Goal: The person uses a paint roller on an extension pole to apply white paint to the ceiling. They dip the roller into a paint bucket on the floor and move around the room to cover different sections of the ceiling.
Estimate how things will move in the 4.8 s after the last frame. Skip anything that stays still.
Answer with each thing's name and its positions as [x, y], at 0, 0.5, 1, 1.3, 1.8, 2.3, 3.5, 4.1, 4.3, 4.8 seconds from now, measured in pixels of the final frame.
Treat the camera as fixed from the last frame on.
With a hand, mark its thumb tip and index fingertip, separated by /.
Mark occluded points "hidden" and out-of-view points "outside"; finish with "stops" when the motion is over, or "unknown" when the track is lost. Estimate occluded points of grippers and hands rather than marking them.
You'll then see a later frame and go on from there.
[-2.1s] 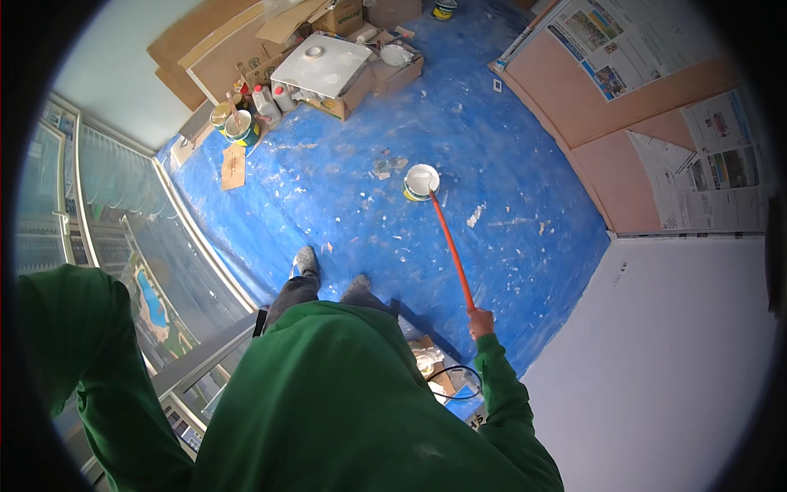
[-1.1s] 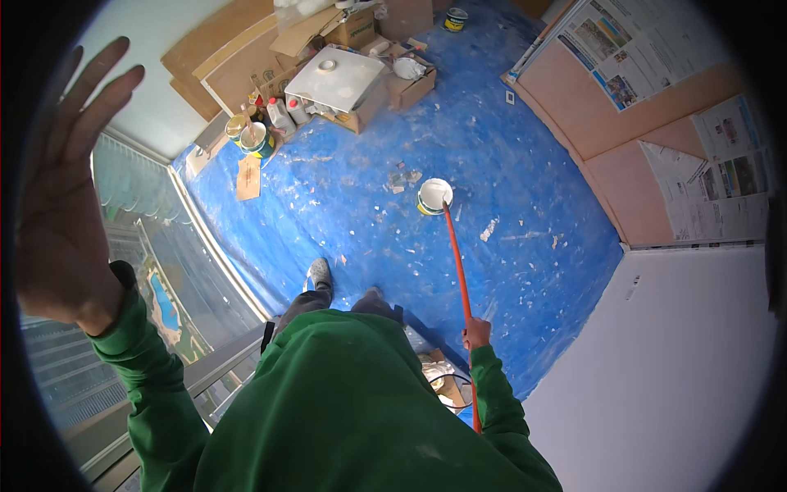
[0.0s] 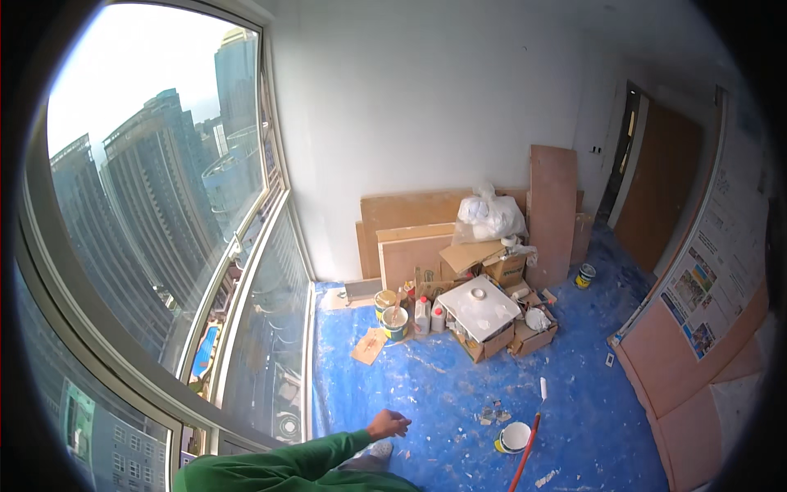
paint roller on orange extension pole: [526, 455] [472, 297] [382, 197] [370, 152] [337, 135] [325, 123] [338, 160] [351, 121] [359, 120] [346, 147]
left hand: [409, 421]/[407, 426] [491, 358]/[488, 377] [376, 98]/[378, 130] [358, 9]/[366, 38] outside/[338, 16] [336, 41]/[329, 54] [353, 82]/[344, 99] [356, 180]/[367, 185] [363, 176]/[374, 181] [344, 103]/[351, 110]
right hand: outside [480, 457]/[476, 453] [430, 474]/[428, 467] [422, 470]/[417, 459] [391, 422]/[384, 411] [361, 355]/[355, 344] [377, 436]/[382, 442] [388, 447]/[387, 449] [390, 452]/[392, 457] [369, 429]/[374, 439]

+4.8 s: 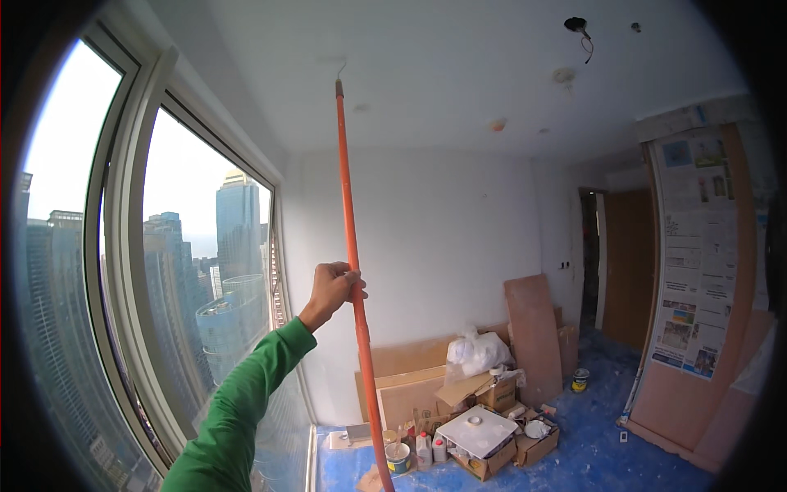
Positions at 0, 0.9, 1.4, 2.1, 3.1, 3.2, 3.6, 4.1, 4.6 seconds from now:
paint roller on orange extension pole: [358, 298] [349, 279] [336, 276] [319, 308] [314, 302] [315, 304] [314, 294] [314, 278] [306, 287]
left hand: [356, 272]/[359, 276] [352, 247]/[349, 252] [342, 237]/[338, 244] [317, 276]/[323, 289] [314, 291]/[320, 311] [313, 284]/[319, 304] [316, 252]/[317, 271] [320, 238]/[317, 249] [312, 248]/[309, 258]
right hand: outside [350, 410]/[355, 424] [338, 426]/[342, 441] outside outside outside [318, 470]/[325, 486] [312, 415]/[322, 433] [308, 442]/[315, 459]

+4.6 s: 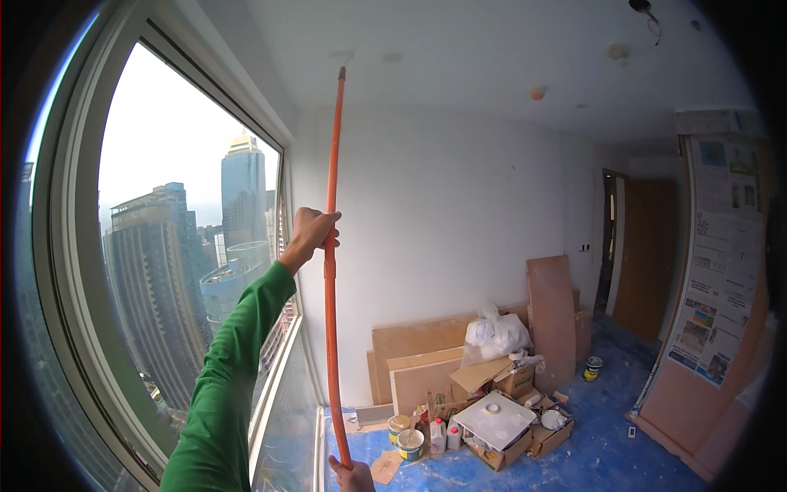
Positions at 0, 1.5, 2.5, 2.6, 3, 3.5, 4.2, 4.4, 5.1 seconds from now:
paint roller on orange extension pole: [330, 266] [321, 275] [327, 254] [330, 250] [331, 246] [325, 281] [314, 262] [316, 257] [378, 269]
left hand: [338, 214]/[333, 227] [330, 306]/[334, 310] [333, 222]/[331, 229] [334, 219]/[332, 225] [336, 211]/[334, 219] [332, 252]/[328, 264] [330, 358]/[335, 361] [349, 382]/[350, 380] [393, 293]/[393, 301]
right hand: [331, 459]/[339, 478] outside [321, 418]/[330, 439] [322, 405]/[332, 426] [324, 407]/[332, 428] [342, 485]/outside outside outside outside

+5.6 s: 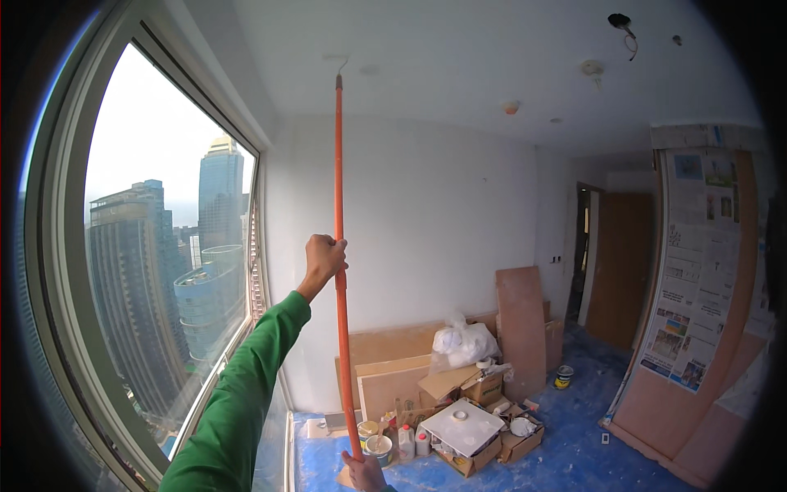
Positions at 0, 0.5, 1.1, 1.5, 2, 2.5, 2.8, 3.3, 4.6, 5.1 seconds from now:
paint roller on orange extension pole: [341, 273] [344, 248] [370, 284] [383, 266] [392, 245] [374, 267] [366, 273] [357, 280] [397, 273] [422, 260]
left hand: [343, 240]/[341, 252] [341, 213]/[341, 221] [369, 266]/[369, 276] [393, 322]/[390, 327] [413, 397]/[405, 382] [385, 331]/[381, 338] [372, 296]/[369, 308] [356, 251]/[355, 263] [401, 295]/[397, 304] [443, 380]/[429, 369]
right hand: [343, 455]/[351, 470] [343, 403]/[353, 420] [379, 485]/outside outside outside outside outside [356, 462]/[366, 475] outside outside

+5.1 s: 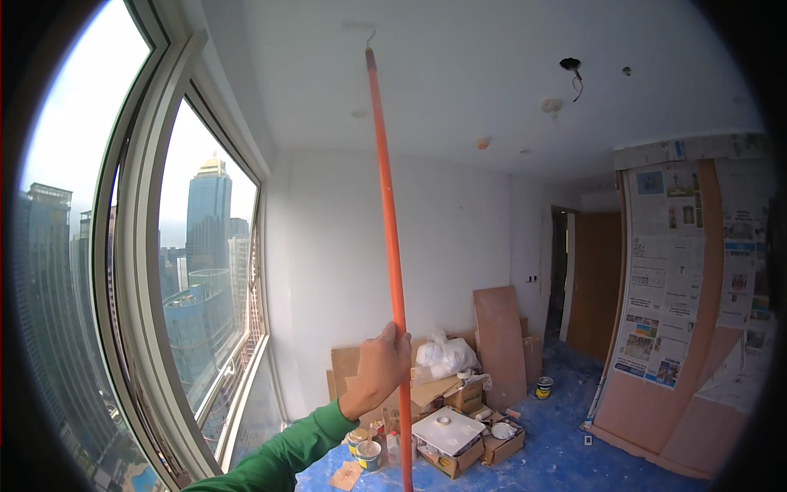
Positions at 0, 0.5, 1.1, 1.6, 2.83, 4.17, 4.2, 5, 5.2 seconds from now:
paint roller on orange extension pole: [395, 271] [372, 264] [337, 279] [324, 292] [303, 277] [322, 261] [325, 262] [318, 275] [317, 279]
left hand: [405, 337]/[398, 332] [382, 358]/[375, 344] [339, 315]/[336, 312] [326, 275]/[324, 279] [307, 221]/[309, 236] [316, 300]/[329, 327] [319, 300]/[331, 327] [316, 270]/[324, 294] [316, 260]/[323, 281]
right hand: outside outside outside [325, 456]/[333, 466] [302, 439]/[311, 451] outside outside outside outside

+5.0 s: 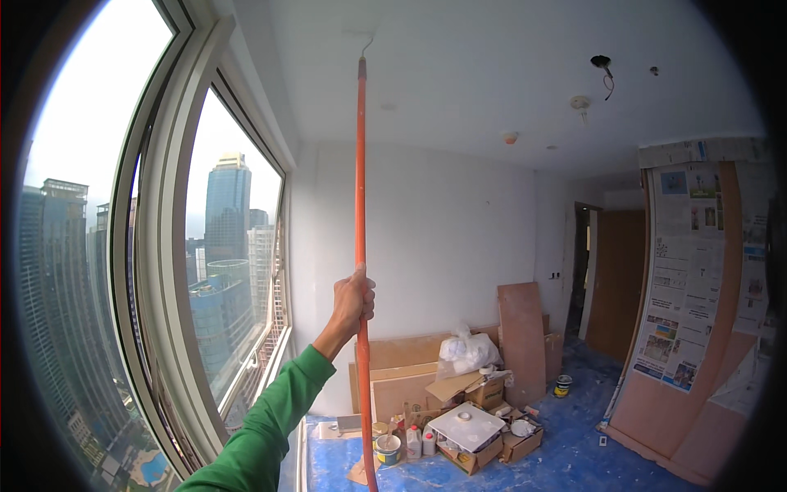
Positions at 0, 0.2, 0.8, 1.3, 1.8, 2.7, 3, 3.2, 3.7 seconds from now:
paint roller on orange extension pole: [360, 268] [359, 272] [349, 274] [345, 275] [320, 272] [309, 281] [310, 266] [309, 258] [350, 290]
left hand: [363, 264]/[370, 288] [361, 252]/[367, 275] [351, 227]/[357, 243] [346, 242]/[349, 254] [330, 239]/[327, 249] [335, 309]/[328, 316] [343, 335]/[336, 341] [334, 346]/[338, 356] [376, 415]/[377, 420]
right hand: outside [359, 491]/outside [348, 435]/[358, 450] [347, 402]/[356, 417] [316, 413]/[324, 428] outside outside outside [375, 488]/outside

